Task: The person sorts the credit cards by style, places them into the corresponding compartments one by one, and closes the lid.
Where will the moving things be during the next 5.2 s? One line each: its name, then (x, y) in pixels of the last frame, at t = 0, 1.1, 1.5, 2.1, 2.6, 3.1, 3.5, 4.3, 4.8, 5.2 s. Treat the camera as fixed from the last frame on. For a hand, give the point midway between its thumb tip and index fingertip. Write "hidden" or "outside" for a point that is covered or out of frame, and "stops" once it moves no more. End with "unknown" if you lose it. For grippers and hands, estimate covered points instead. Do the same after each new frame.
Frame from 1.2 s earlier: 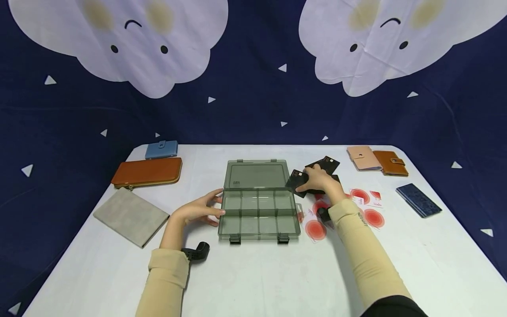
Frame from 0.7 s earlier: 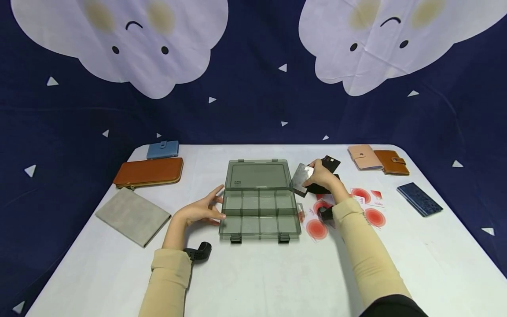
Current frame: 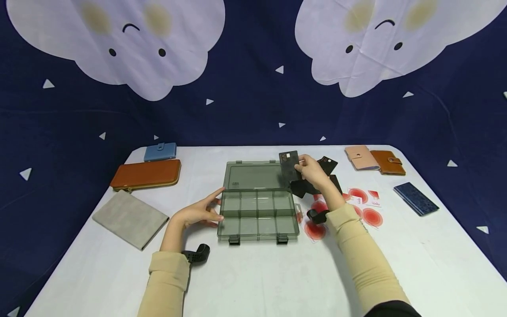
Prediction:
black credit card: (290, 166) (243, 199) (239, 202) stops
black credit card: (312, 188) (312, 188) (312, 188) (312, 188) (312, 188) (312, 188) (312, 188) (312, 188) (326, 188) (329, 189)
right hand: (295, 162) (254, 191) (250, 196) (247, 199) (249, 199) (289, 175) (301, 186) (310, 183) (315, 177) (315, 172)

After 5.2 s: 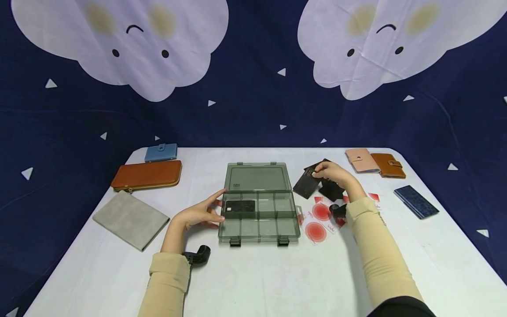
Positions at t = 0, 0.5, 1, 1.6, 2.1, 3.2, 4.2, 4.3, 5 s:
black credit card: (307, 183) (318, 176) (294, 172) (276, 198) (273, 204) stops
black credit card: (326, 162) (326, 162) (326, 162) (326, 162) (326, 162) (326, 162) (320, 169) (316, 173) (310, 185)
right hand: (316, 174) (316, 163) (300, 166) (277, 188) (276, 198) (281, 192) (314, 179) (313, 182) (317, 189)

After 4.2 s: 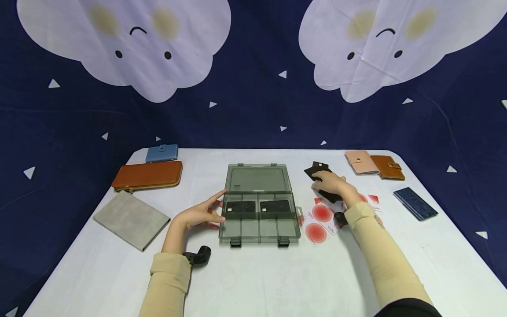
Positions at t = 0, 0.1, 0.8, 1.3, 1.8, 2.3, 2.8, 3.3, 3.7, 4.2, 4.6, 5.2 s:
black credit card: (321, 170) (316, 174) (310, 186) (306, 186) (301, 173) (268, 176) (246, 200) (240, 207) stops
right hand: (314, 180) (314, 183) (317, 191) (314, 184) (309, 170) (276, 171) (257, 190) (253, 199) (248, 202) (260, 186) (299, 173) (305, 181)

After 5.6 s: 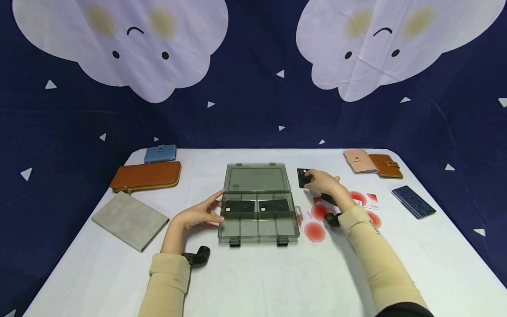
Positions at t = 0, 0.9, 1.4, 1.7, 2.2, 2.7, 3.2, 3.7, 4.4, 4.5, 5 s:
black credit card: (306, 178) (304, 176) (286, 178) (276, 200) (274, 206) stops
black credit card: (330, 197) (330, 197) (330, 197) (330, 197) (330, 197) (330, 197) (321, 193) (316, 191) (310, 176) (302, 173) (254, 185)
right hand: (307, 181) (312, 180) (296, 174) (283, 191) (281, 200) (298, 186) (318, 192) (320, 194) (317, 176) (310, 172) (262, 182)

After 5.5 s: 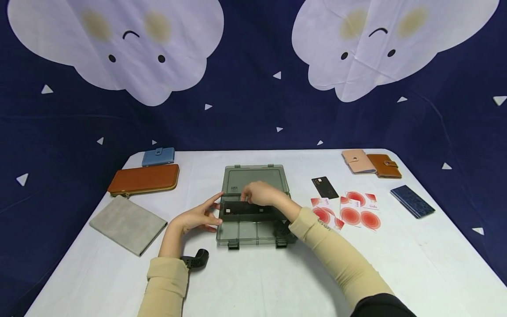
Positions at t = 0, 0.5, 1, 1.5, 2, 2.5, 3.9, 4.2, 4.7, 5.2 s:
black credit card: (325, 188) (325, 188) (325, 188) (325, 188) (323, 187) (324, 187) (282, 189) (276, 204) (273, 208) (273, 209)
right hand: (248, 200) (247, 201) (275, 184) (311, 182) (333, 194) (329, 194) (292, 182) (283, 194) (279, 201) (301, 194)

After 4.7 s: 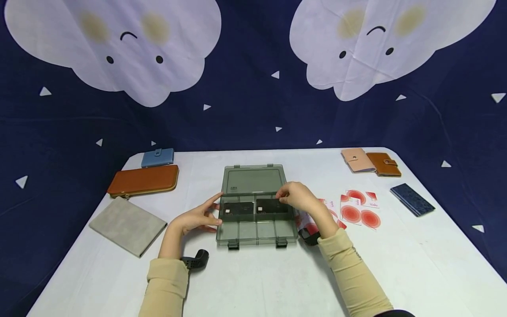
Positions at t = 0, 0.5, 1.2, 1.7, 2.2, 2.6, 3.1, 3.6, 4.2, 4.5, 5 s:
red and white credit card: (304, 222) (304, 222) (311, 228) (314, 217) (310, 190) (305, 184) (273, 202) (239, 226) (235, 231) stops
right hand: (279, 200) (301, 193) (314, 226) (318, 207) (315, 179) (304, 173) (273, 191) (246, 220) (245, 228) (249, 224) (298, 203)

